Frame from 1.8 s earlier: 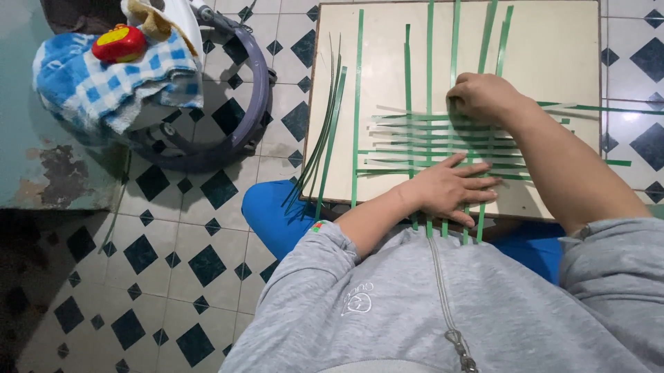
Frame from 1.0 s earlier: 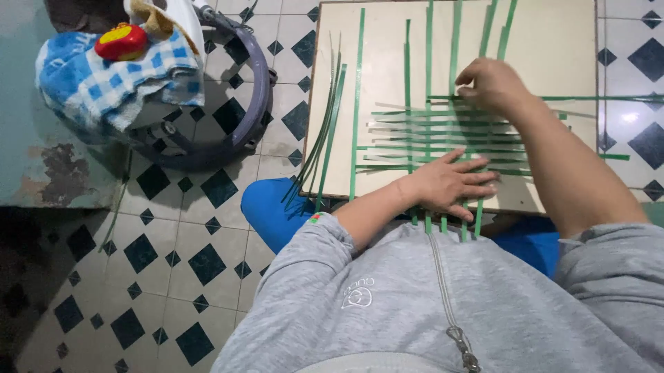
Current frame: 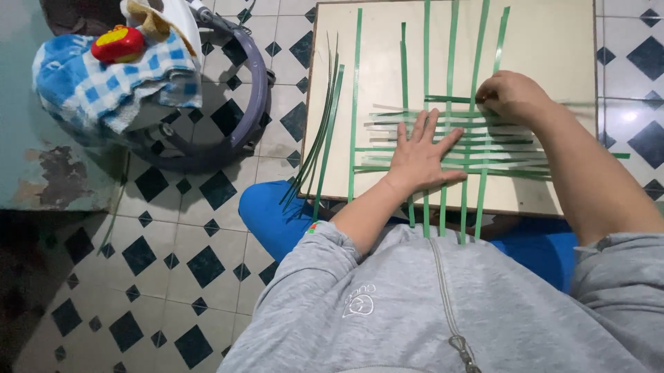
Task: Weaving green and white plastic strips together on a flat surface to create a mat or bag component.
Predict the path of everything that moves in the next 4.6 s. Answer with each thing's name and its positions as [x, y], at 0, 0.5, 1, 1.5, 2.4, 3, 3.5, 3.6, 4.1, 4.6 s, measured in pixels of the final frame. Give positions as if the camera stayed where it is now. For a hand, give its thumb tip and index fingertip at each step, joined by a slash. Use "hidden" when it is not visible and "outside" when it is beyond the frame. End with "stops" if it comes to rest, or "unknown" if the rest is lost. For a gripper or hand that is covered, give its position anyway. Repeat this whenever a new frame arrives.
long green plastic strip: [550, 103] [539, 114] [537, 114] [537, 107] [518, 95] [488, 88] [486, 104] [486, 103] [473, 104] [484, 107]
left hand: [468, 174]/[462, 126] [467, 175]/[458, 132] [465, 173]/[458, 129] [465, 175]/[455, 132] [455, 177]/[457, 134] [464, 180]/[457, 134] [464, 178]/[458, 131] [464, 176]/[458, 129] [468, 174]/[461, 126] [452, 141]/[427, 101]
right hand: [485, 101]/[479, 100] [438, 87]/[434, 88] [434, 79]/[431, 83] [445, 96]/[445, 94] [417, 104]/[417, 100] [470, 63]/[466, 58] [503, 108]/[504, 103] [503, 107]/[504, 104] [503, 88]/[498, 88] [455, 118]/[466, 103]

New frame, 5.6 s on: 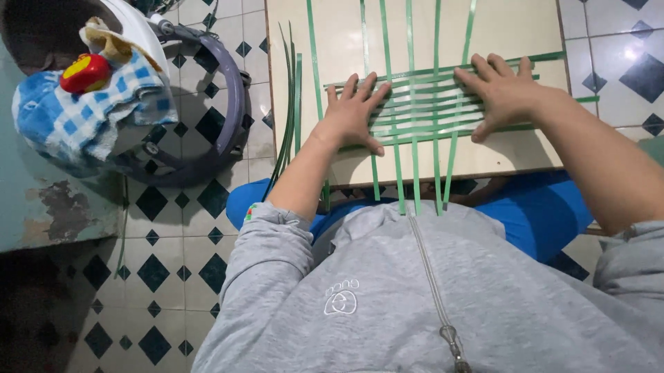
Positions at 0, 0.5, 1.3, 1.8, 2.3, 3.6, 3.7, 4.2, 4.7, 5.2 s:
left hand: [382, 157]/[390, 84] [371, 162]/[389, 88] [372, 163]/[398, 89] [378, 150]/[386, 74] [375, 149]/[377, 75] [376, 156]/[380, 79] [389, 159]/[394, 93] [418, 202]/[426, 159] [322, 114]/[310, 91] [305, 130]/[289, 111]
right hand: [474, 145]/[455, 71] [472, 146]/[452, 75] [467, 144]/[440, 74] [440, 117]/[432, 44] [431, 117]/[425, 54] [461, 104]/[454, 48] [461, 113]/[463, 77] [431, 178]/[431, 159] [462, 150]/[465, 136] [336, 202]/[334, 199]

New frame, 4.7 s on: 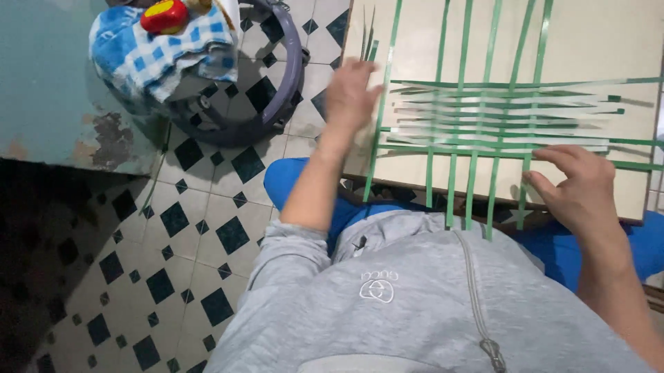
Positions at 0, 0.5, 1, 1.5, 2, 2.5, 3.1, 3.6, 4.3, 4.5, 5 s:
white plastic strip: hidden hidden hidden [396, 106] [374, 109] [390, 100] [464, 91] [548, 81] [639, 67] [654, 72] [650, 62]
bunch of loose plastic strips: [368, 57] [368, 100] [349, 108] [344, 105] [311, 112] [349, 100] [379, 98] [374, 95] [365, 95] stops
left hand: [387, 103]/[380, 77] [364, 116]/[353, 93] [354, 118]/[349, 94] [347, 117]/[340, 93] [320, 111]/[306, 93] [350, 100]/[338, 83] [382, 97]/[363, 77] [369, 104]/[365, 80] [513, 160]/[534, 125] [515, 167]/[541, 131] [514, 167]/[541, 129]
right hand: [523, 171]/[531, 157] [380, 193]/[378, 189] [371, 175]/[365, 170] [378, 94]/[386, 103] [367, 98]/[372, 104] [384, 83]/[381, 90] [558, 39]/[580, 20] [567, 91]/[558, 85] [656, 67]/[650, 66] [660, 72]/[659, 70] [660, 60]/[659, 56]

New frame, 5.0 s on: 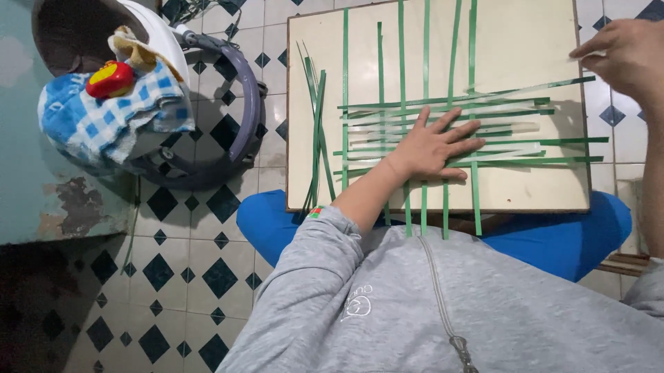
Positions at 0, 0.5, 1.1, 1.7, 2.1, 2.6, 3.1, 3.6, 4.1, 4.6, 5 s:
white plastic strip: [571, 59] [594, 55] [542, 76] [530, 96] [527, 94] [522, 99] [519, 100] [524, 95] [525, 85] [524, 68] [521, 89]
right hand: [579, 57]/[577, 52] [609, 47]/[602, 50] [493, 76]/[497, 68] [463, 81]/[463, 76] [464, 68]/[464, 73] [434, 68]/[435, 75] [495, 84]/[502, 83] [504, 78]/[502, 77] [487, 66]/[492, 59] [475, 68]/[476, 64] [437, 83]/[434, 79]

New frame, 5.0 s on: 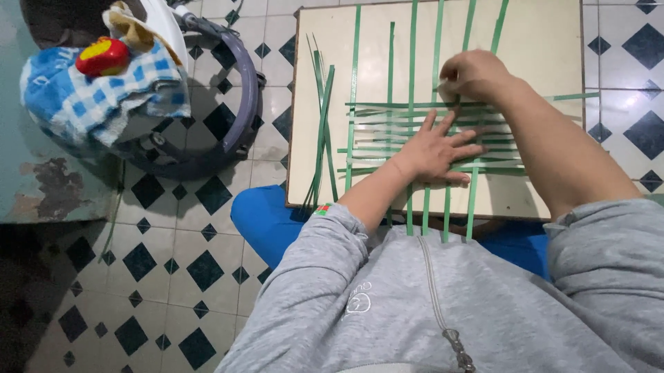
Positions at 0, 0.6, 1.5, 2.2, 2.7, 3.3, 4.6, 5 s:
white plastic strip: [529, 95] [518, 74] [505, 90] [496, 92] [498, 93] [524, 93] [541, 79] [531, 77]
right hand: [447, 83]/[444, 80] [434, 65]/[433, 63] [475, 75]/[485, 65] [399, 88]/[399, 80] [493, 94]/[494, 93] [505, 85]/[507, 85] [442, 104]/[446, 99] [448, 94]/[438, 100]

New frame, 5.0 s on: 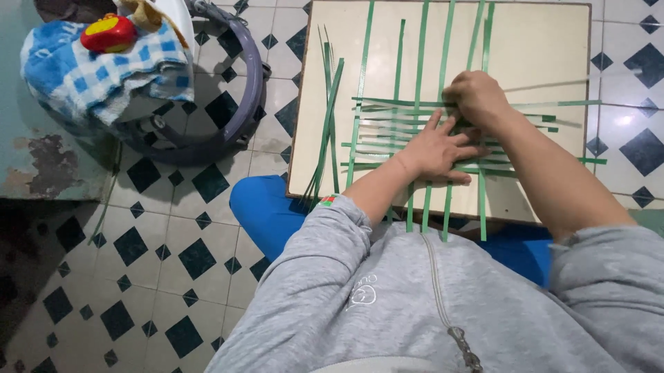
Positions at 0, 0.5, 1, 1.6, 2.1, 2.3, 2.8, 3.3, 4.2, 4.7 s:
white plastic strip: [539, 86] [533, 119] [536, 107] [535, 108] [523, 104] [517, 99] [521, 101] [528, 102] [497, 91] [489, 81]
left hand: [474, 183]/[490, 151] [471, 183]/[488, 152] [471, 182]/[489, 151] [472, 182]/[490, 151] [470, 181]/[491, 149] [467, 181]/[488, 149] [467, 181]/[487, 152] [468, 180]/[486, 151] [471, 183]/[475, 153] [470, 181]/[483, 153]
right hand: [456, 97]/[446, 102] [462, 79]/[453, 85] [449, 91]/[443, 93] [443, 90]/[445, 92] [428, 93]/[436, 96] [415, 88]/[418, 90] [429, 91]/[437, 96] [429, 92]/[438, 95] [406, 96]/[406, 91] [411, 93]/[398, 94]

